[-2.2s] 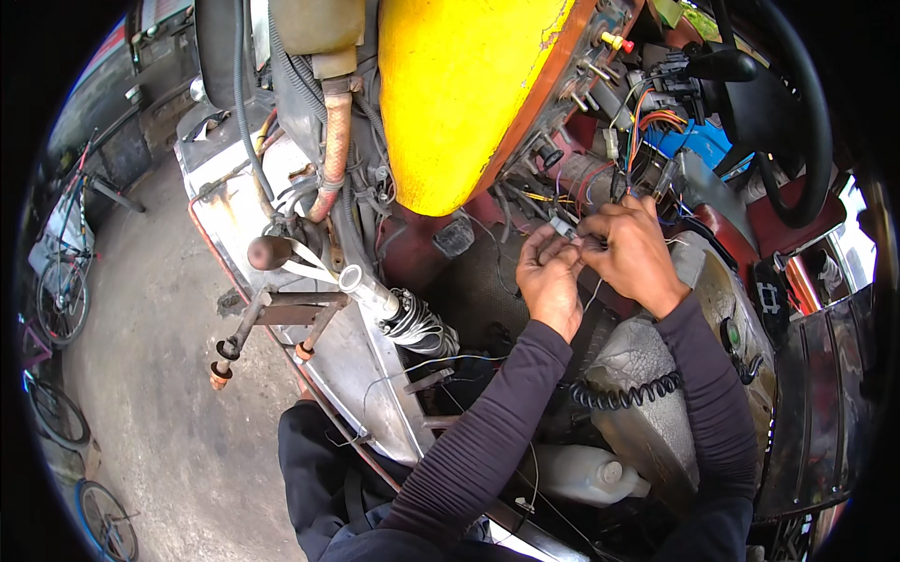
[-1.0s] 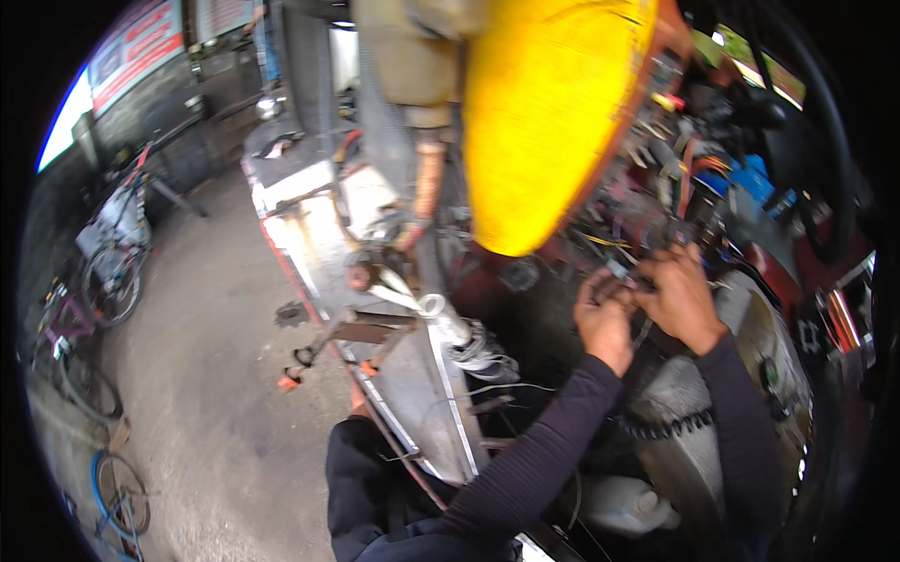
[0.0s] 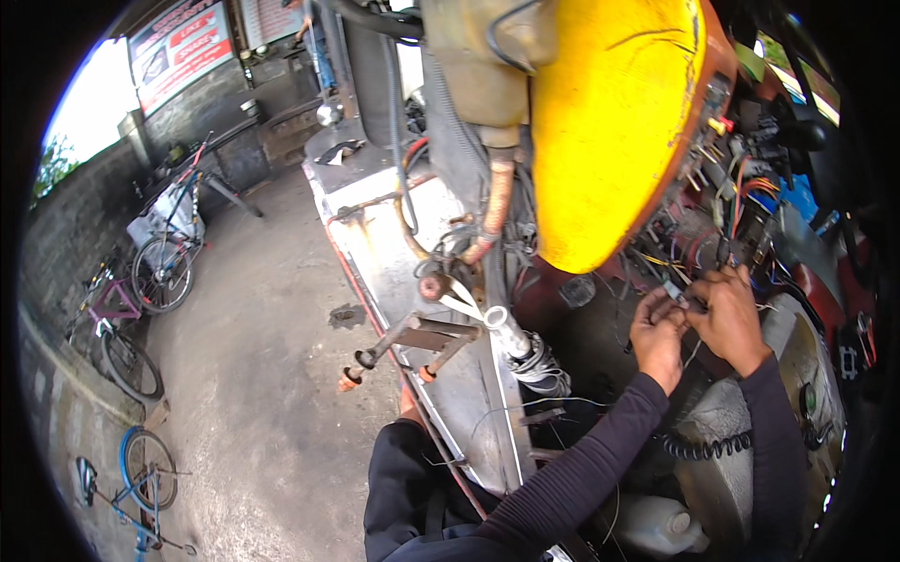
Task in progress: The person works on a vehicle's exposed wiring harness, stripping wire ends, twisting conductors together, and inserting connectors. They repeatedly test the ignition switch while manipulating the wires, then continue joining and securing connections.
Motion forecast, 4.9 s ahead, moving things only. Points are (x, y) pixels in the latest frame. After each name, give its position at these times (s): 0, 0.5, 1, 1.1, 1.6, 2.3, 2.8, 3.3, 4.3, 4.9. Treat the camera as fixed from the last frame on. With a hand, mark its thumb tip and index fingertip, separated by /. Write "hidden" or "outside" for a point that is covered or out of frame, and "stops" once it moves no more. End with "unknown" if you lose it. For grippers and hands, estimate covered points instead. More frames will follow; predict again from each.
small grey plastic connector: (672, 291) (670, 288) (665, 289) (664, 287) (665, 288) (652, 303) (644, 309) hidden hidden hidden
multicolored wiring harness: (724, 250) (723, 247) (724, 250) (721, 246) (722, 249) (721, 272) (715, 274) stops
thin white test wire: (692, 354) (692, 354) (692, 354) (692, 354) (692, 354) (692, 354) (689, 358) (689, 348) (689, 348) (693, 325)
left hand: (678, 312)/(663, 290) (675, 309)/(661, 287) (671, 311)/(656, 287) (669, 307)/(653, 285) (672, 309)/(654, 287) (669, 307)/(664, 300) (664, 312)/(664, 309) (662, 301)/(658, 283) (678, 294)/(681, 281) (693, 319)/(693, 328)
right hand: (690, 317)/(694, 296) (690, 312)/(691, 296) (679, 316)/(685, 293) (680, 313)/(683, 293) (683, 314)/(683, 293) (737, 331)/(734, 316) (701, 343)/(707, 337) (739, 358)/(741, 348) (749, 341)/(748, 330) (706, 307)/(702, 326)

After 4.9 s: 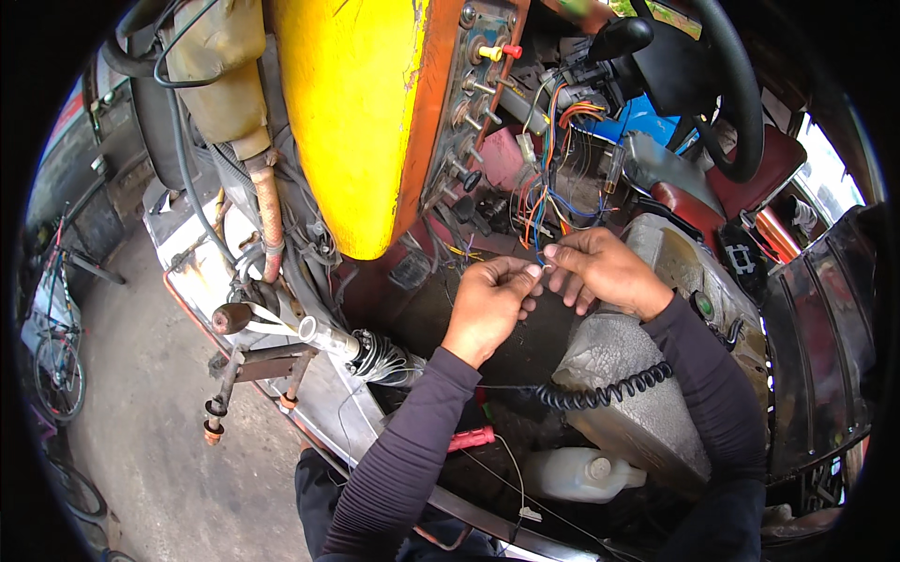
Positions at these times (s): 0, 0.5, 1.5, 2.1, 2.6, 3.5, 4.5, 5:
thin white test wire: (536, 274) (541, 283) (544, 271) (549, 292) (498, 253) (503, 246) (518, 235) (473, 341)
left hand: (535, 267)/(540, 277) (538, 281)/(540, 277) (546, 266)/(552, 262) (543, 290)/(547, 281) (531, 252)/(528, 241) (535, 242)/(533, 237) (528, 234)/(523, 227) (545, 225)/(535, 217)
right hand: (547, 252)/(550, 272) (550, 278)/(554, 288) (560, 297)/(556, 277) (577, 260)/(572, 269) (571, 259)/(569, 276) (549, 232)/(541, 222) (540, 238)/(548, 232) (551, 224)/(567, 230)

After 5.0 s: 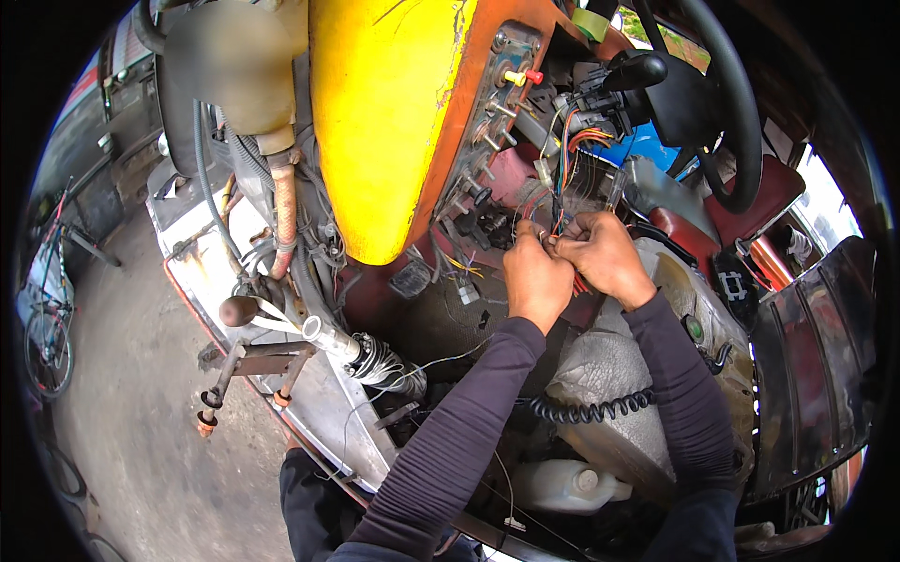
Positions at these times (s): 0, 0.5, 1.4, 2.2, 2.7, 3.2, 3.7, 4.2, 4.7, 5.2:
multicolored wiring harness: (557, 214) (557, 218) (562, 232) (560, 231) (554, 223) (554, 224) (548, 218) (547, 219) (545, 215) (546, 223)
thin white test wire: (471, 351) (532, 246) (525, 258) (535, 259) (538, 258) (538, 260) (530, 247) (533, 259) (525, 249) (517, 254)
left hand: (548, 243)/(539, 235) (519, 222)/(517, 222) (539, 253)/(540, 250) (551, 260)/(551, 254) (556, 258)/(557, 249) (546, 261)/(547, 252) (539, 252)/(542, 247) (541, 259)/(546, 251) (538, 257)/(541, 247) (521, 258)/(521, 248)
right hand: (554, 243)/(568, 249) (562, 230)/(562, 233) (603, 278)/(586, 260) (582, 278)/(577, 267) (570, 260)/(571, 247) (563, 258)/(560, 261) (567, 261)/(561, 241) (564, 256)/(558, 263) (568, 264)/(555, 243) (570, 255)/(563, 225)

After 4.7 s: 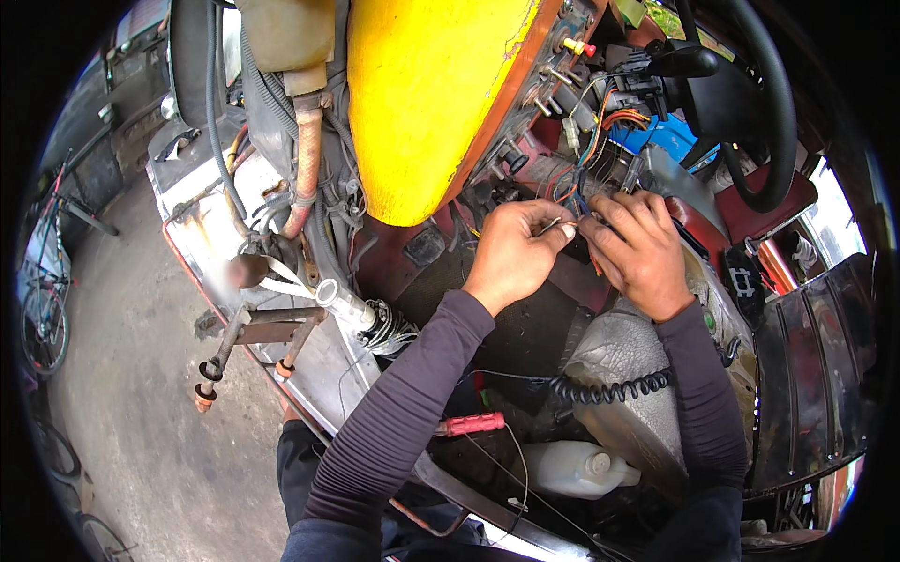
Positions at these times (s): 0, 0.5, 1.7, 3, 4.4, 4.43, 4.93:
multicolored wiring harness: (578, 190) (577, 198) (575, 198) (576, 204) stops
thin white test wire: (554, 223) (545, 227) (536, 345) (555, 264) (567, 273) stops
left hand: (567, 232)/(570, 223) (549, 232)/(549, 222) (553, 239)/(563, 253) (549, 266)/(552, 258) (563, 266)/(566, 274) stops
right hand: (598, 242)/(590, 219) (601, 233)/(594, 202) (575, 248)/(574, 236) (576, 288)/(570, 269) (598, 273)/(597, 255) (596, 277)/(593, 258) (581, 285)/(587, 273)

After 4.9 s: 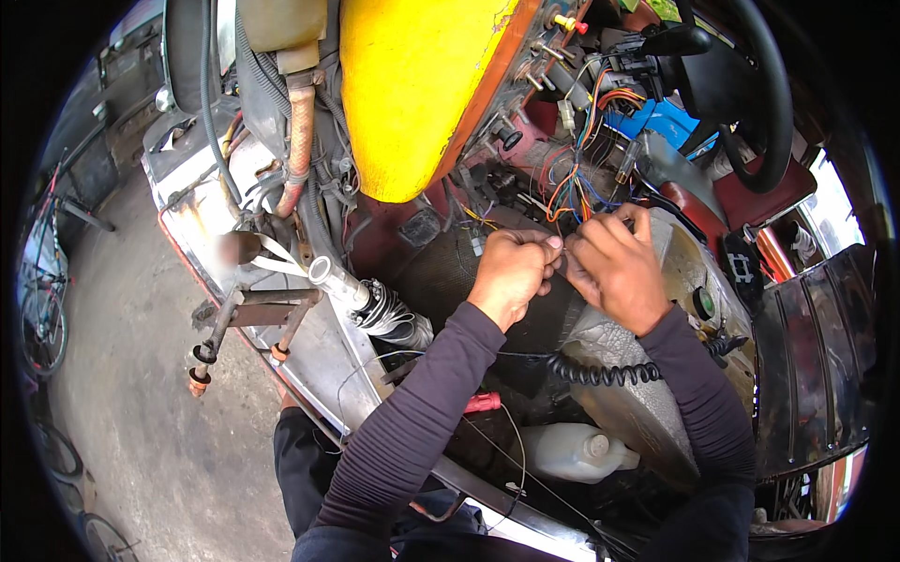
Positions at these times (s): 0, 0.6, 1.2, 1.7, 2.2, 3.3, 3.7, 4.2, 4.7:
small grey plastic connector: (478, 244) (478, 244) (478, 244) hidden hidden hidden hidden (507, 227) (519, 216)
multicolored wiring harness: (572, 187) (570, 189) (574, 187) (566, 180) (581, 184) (597, 178) (560, 182) (579, 172) (586, 172)
thin white test wire: (560, 250) (559, 250) (559, 252) (512, 279) (534, 271) stops
left hand: (559, 239)/(562, 248) (551, 239)/(555, 252) (560, 244)/(564, 250) (516, 224)/(527, 236) (475, 238)/(462, 227) (591, 125)/(584, 111) (473, 241)/(466, 243) (494, 214)/(502, 220) (502, 202)/(512, 207)
right hand: (576, 263)/(582, 251) (585, 266)/(576, 244) (584, 264)/(586, 244) (599, 240)/(589, 208) (601, 204)/(589, 195) (601, 173)/(594, 158) (550, 179)/(536, 166) (552, 198)/(547, 192) (555, 225)/(554, 213)

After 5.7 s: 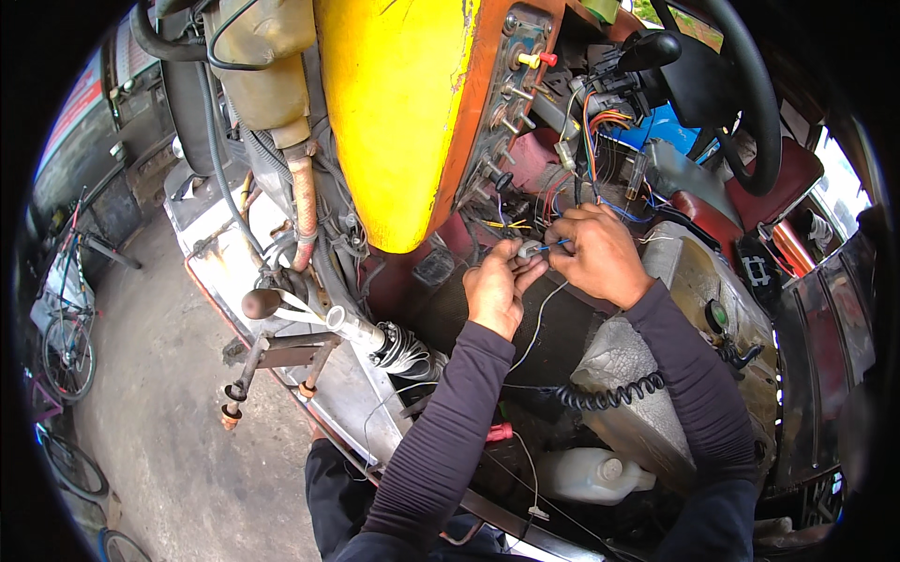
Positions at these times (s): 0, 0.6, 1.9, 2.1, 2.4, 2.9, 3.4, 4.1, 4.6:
small grey plastic connector: (527, 251) (522, 258) (518, 271) (518, 268) (518, 270) (508, 272) (514, 273) (513, 263) (516, 257)
multicolored wiring harness: (581, 197) (582, 193) (567, 209) (567, 209) (569, 206) (566, 204) (566, 204) (562, 203) (579, 198)
left hand: (511, 240)/(519, 243) (505, 247)/(516, 248) (509, 260)/(509, 264) (516, 258)/(513, 264) (509, 262)/(509, 266) (500, 270)/(500, 271) (506, 263)/(503, 271) (497, 251)/(508, 255) (501, 246)/(509, 248)
right hand: (556, 257)/(556, 245) (560, 256)/(561, 244) (664, 63)/(676, 44) (622, 217)/(621, 206) (583, 247)/(577, 216) (631, 181)/(632, 144) (656, 152)/(667, 121) (544, 219)/(536, 212) (551, 260)/(551, 249)

